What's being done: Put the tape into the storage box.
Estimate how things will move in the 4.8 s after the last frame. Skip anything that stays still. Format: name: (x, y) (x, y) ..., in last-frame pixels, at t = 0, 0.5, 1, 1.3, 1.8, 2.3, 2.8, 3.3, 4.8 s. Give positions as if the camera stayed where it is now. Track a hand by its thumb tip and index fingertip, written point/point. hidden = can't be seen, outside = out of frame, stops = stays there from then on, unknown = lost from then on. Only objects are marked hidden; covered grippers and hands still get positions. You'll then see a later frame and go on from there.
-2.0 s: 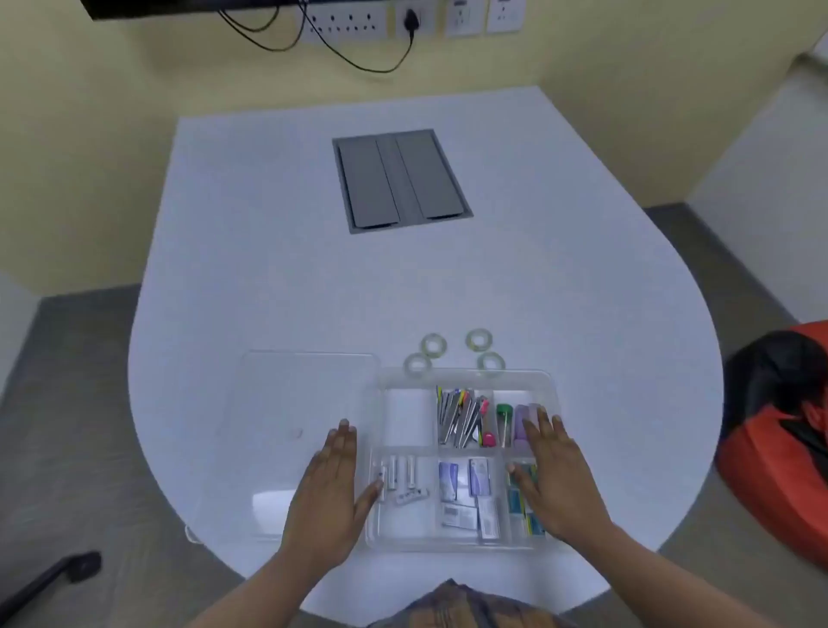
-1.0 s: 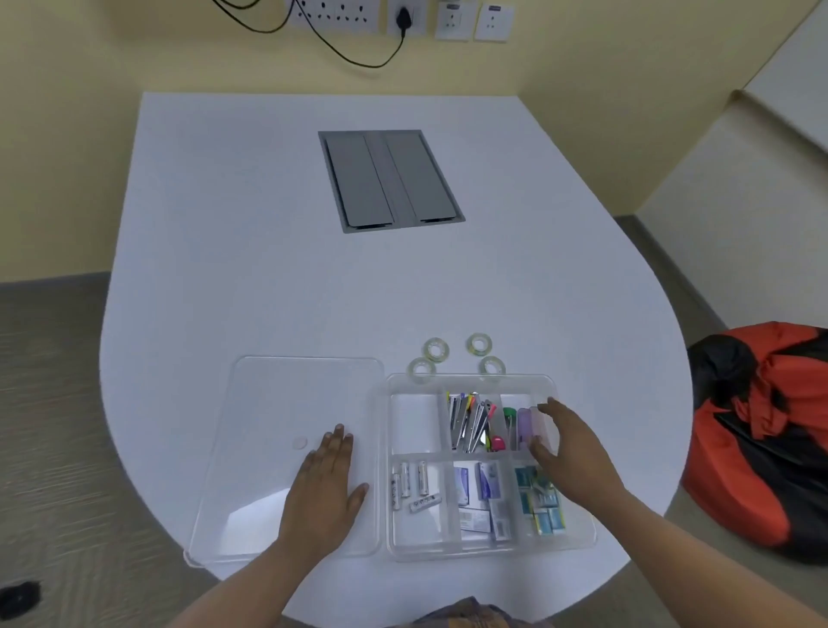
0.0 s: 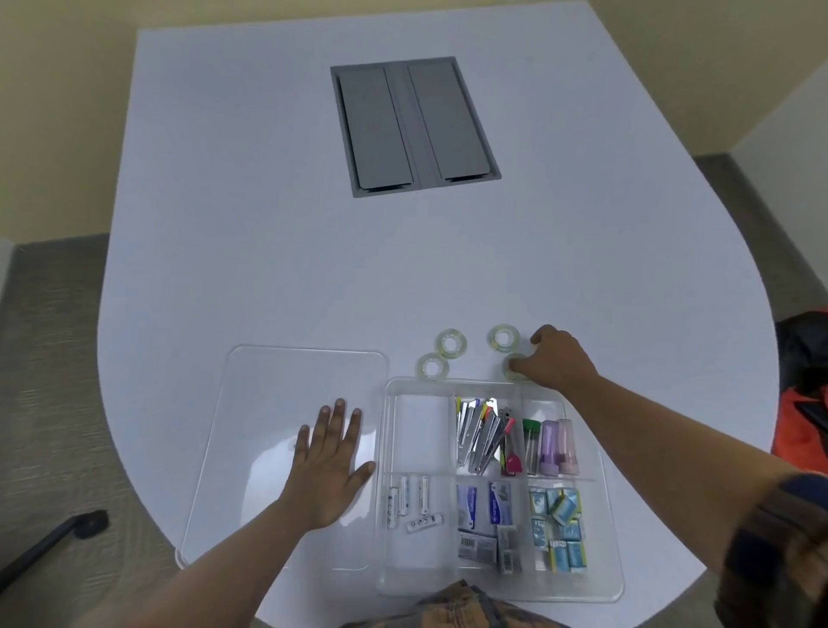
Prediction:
clear tape roll: (515, 366) (511, 354) (452, 399) (424, 435) (426, 447) (428, 451) stops
clear tape roll: (432, 368) (432, 368) (432, 368) (432, 368) (432, 368) (432, 368) (432, 368) (431, 361) (419, 439)
left hand: (371, 460)/(349, 409) (367, 458)/(351, 409) (368, 458)/(351, 408) (368, 459)/(350, 408) (368, 460)/(350, 409) (369, 459)/(351, 408) (403, 375)/(387, 356) (456, 357)/(416, 347) (421, 445)/(419, 417)
right hand: (507, 364)/(534, 347) (505, 366)/(527, 347) (448, 419)/(451, 413) (446, 442)/(426, 431) (469, 451)/(451, 456) (433, 451)/(432, 438) (461, 421)/(472, 374) stops

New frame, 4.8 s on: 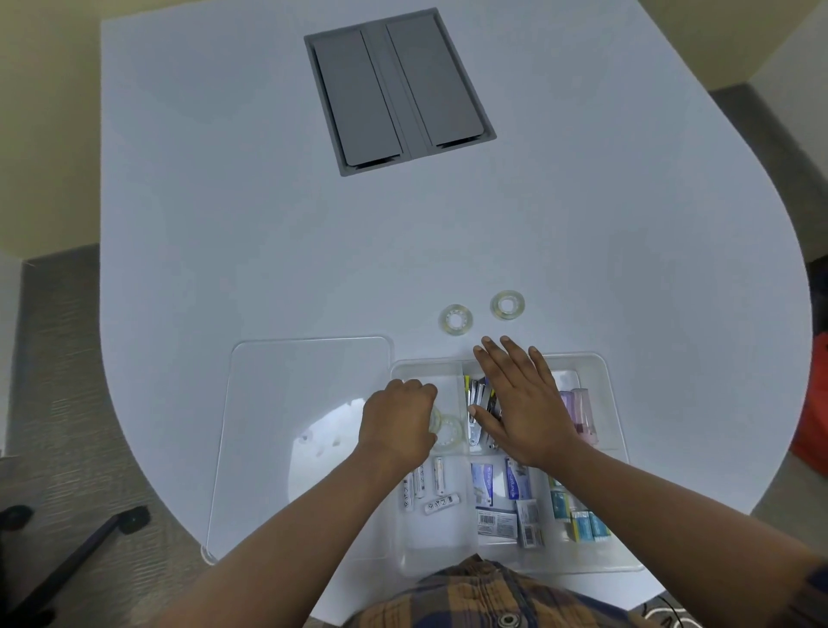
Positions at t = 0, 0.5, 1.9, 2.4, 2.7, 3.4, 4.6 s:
clear tape roll: (507, 304) (507, 304) (482, 341) (439, 404) (420, 398) stops
clear tape roll: (455, 320) (455, 320) (455, 320) (455, 320) (455, 320) (456, 323) (441, 412)
left hand: (434, 430)/(429, 401) (432, 400)/(425, 383) (372, 345)/(357, 338) (355, 395)/(342, 368) (355, 394)/(342, 368) (364, 403)/(344, 365) (373, 408)/(344, 365)
right hand: (473, 400)/(481, 348) (471, 402)/(479, 353) (472, 364)/(483, 349) (454, 436)/(449, 425) (434, 395)/(437, 381) (458, 336)/(450, 303) (447, 420)/(440, 402)

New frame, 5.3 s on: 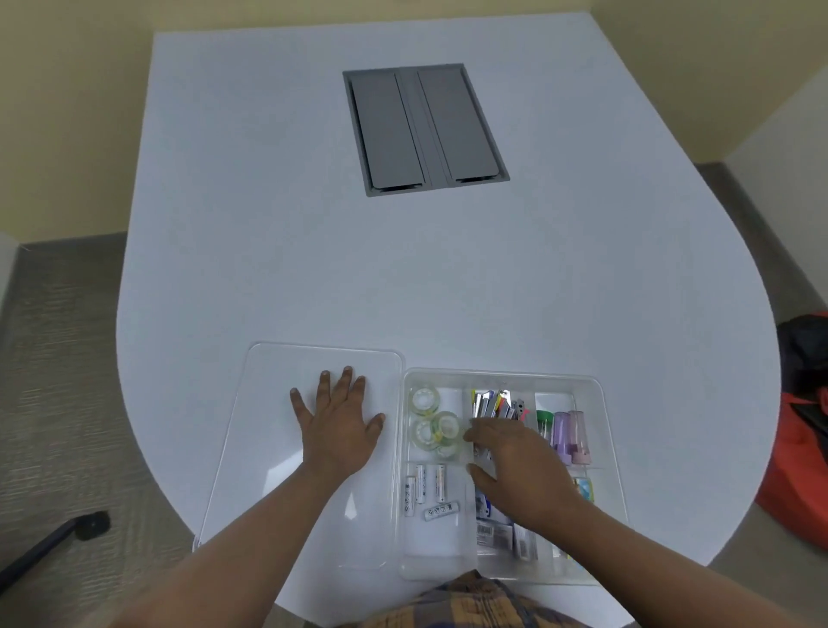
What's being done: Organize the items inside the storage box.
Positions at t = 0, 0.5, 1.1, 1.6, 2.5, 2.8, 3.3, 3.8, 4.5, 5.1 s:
clear tape roll: (424, 433) (424, 433) (424, 433) (424, 433) (438, 435) (445, 441) (449, 442) (453, 443) stops
clear tape roll: (446, 425) (446, 425) (445, 409) (443, 395) (431, 397) stops
left hand: (380, 411)/(359, 374) (436, 435)/(435, 408) (442, 434)/(441, 422) (426, 400)/(435, 393) (433, 436)/(421, 431) (431, 444)/(422, 442) (449, 439)/(449, 442) (420, 445)/(426, 441) (340, 447)/(330, 449) (367, 496)/(323, 452)
right hand: (471, 465)/(464, 435) (492, 514)/(513, 440) (502, 527)/(509, 441) (502, 525)/(508, 441) (505, 521)/(508, 442) (505, 522)/(506, 443) (506, 522)/(507, 445) (505, 520)/(507, 443) (504, 522)/(504, 445) (497, 486)/(509, 422)

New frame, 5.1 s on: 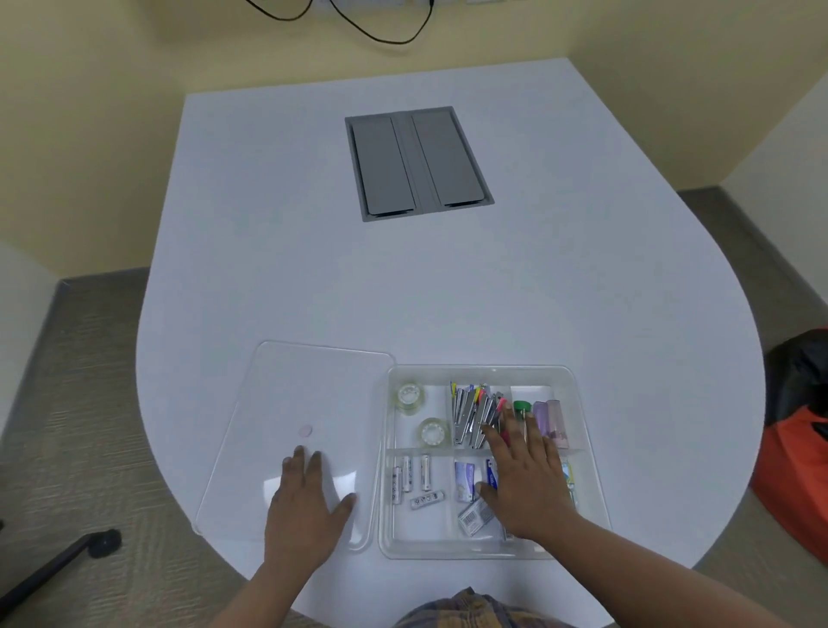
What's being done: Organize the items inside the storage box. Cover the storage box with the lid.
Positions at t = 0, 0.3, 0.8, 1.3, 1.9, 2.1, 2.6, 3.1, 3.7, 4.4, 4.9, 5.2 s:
clear plastic lid: (300, 443) (299, 442) (271, 420) (296, 326) (481, 307) (510, 333) (506, 448) (487, 452) (489, 453) (490, 450) (481, 428) (482, 428)
clear compartment storage box: (488, 458) (488, 458) (488, 458) (488, 458) (488, 458) (488, 458) (488, 458) (488, 458) (488, 458) (495, 453) (485, 431) (484, 431)
left hand: (353, 490)/(314, 450) (379, 507)/(314, 446) (314, 494)/(303, 444) (226, 381)/(246, 341) (342, 306)/(326, 250) (361, 358)/(352, 331) (398, 462)/(402, 453) (380, 474)/(380, 471) (390, 448)/(396, 459) (392, 476)/(401, 366) (388, 446)/(402, 347) (384, 486)/(399, 377)
right hand: (477, 481)/(487, 419) (474, 471)/(488, 412) (476, 479)/(487, 412) (485, 405)/(495, 347) (643, 316)/(627, 305) (655, 365)/(639, 354) (615, 480)/(621, 446) (590, 477)/(591, 444) (594, 456)/(603, 491) (565, 478)/(571, 373) (563, 475)/(568, 368) (573, 523)/(582, 402)

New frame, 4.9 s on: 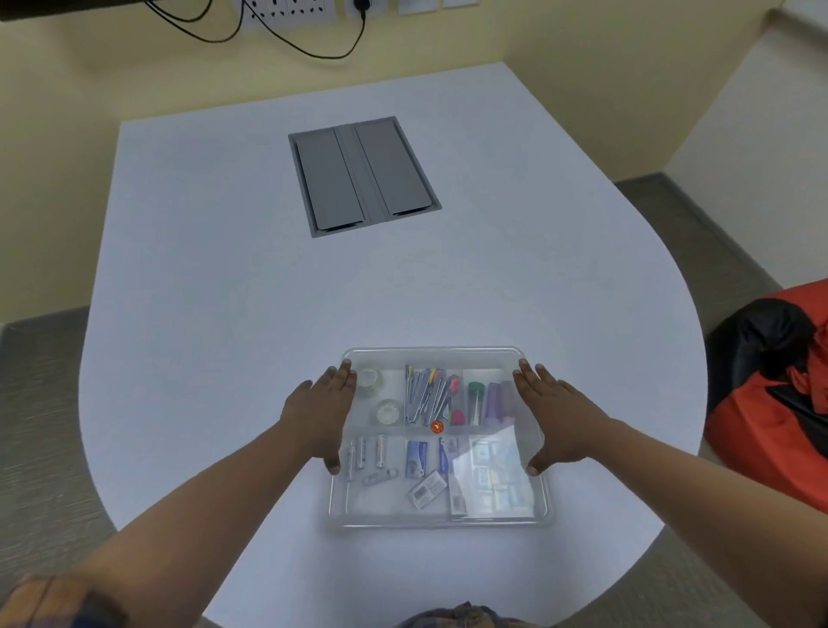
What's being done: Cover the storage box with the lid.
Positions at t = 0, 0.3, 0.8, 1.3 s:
left hand: (345, 463)/(353, 360) (343, 504)/(352, 391) (345, 509)/(353, 393) (414, 500)/(394, 378)
right hand: (520, 471)/(518, 365) (532, 517)/(532, 397) (530, 516)/(528, 399) (477, 504)/(480, 384)

